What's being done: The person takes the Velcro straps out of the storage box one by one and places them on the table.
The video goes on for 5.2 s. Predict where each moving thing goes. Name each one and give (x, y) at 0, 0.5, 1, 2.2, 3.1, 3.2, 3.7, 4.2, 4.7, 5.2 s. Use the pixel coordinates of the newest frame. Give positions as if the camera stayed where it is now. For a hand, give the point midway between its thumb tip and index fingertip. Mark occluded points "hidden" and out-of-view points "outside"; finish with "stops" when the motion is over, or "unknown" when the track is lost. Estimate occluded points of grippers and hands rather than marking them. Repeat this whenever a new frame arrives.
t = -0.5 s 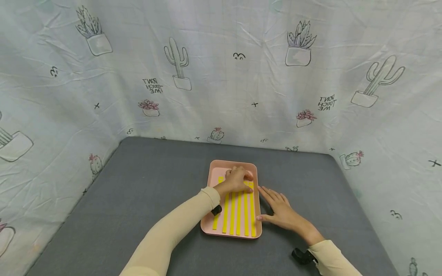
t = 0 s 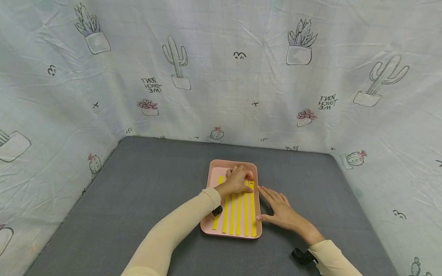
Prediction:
yellow Velcro strap: (253, 208) (252, 208) (253, 207) (253, 186) (226, 166) (218, 167) (188, 181) (190, 193) (191, 197) (194, 195)
left hand: (251, 188) (252, 186) (254, 183) (256, 163) (226, 144) (217, 144) (188, 154) (191, 167) (195, 171) (199, 171)

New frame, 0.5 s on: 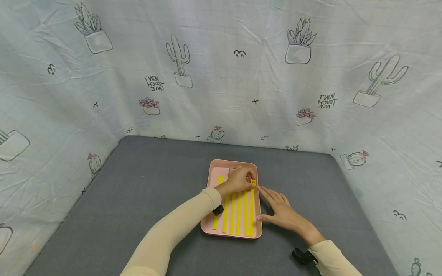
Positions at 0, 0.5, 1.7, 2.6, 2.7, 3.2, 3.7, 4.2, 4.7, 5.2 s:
yellow Velcro strap: (252, 207) (253, 205) (254, 184) (227, 164) (219, 165) (189, 180) (190, 191) (192, 196) stops
left hand: (252, 184) (254, 182) (257, 162) (226, 143) (218, 143) (188, 153) (192, 166) (195, 170) (199, 170) (199, 172)

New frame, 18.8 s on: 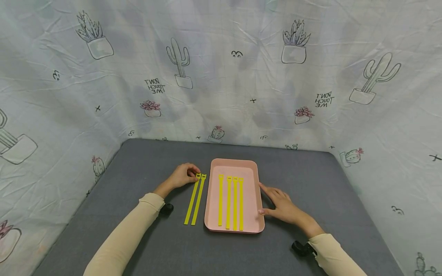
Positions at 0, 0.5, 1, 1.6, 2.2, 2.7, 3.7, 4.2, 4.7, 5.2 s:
left hand: (196, 178) (197, 172) (208, 160) (234, 163) (247, 173) (247, 179) (244, 186) (250, 195) (251, 195) (243, 183)

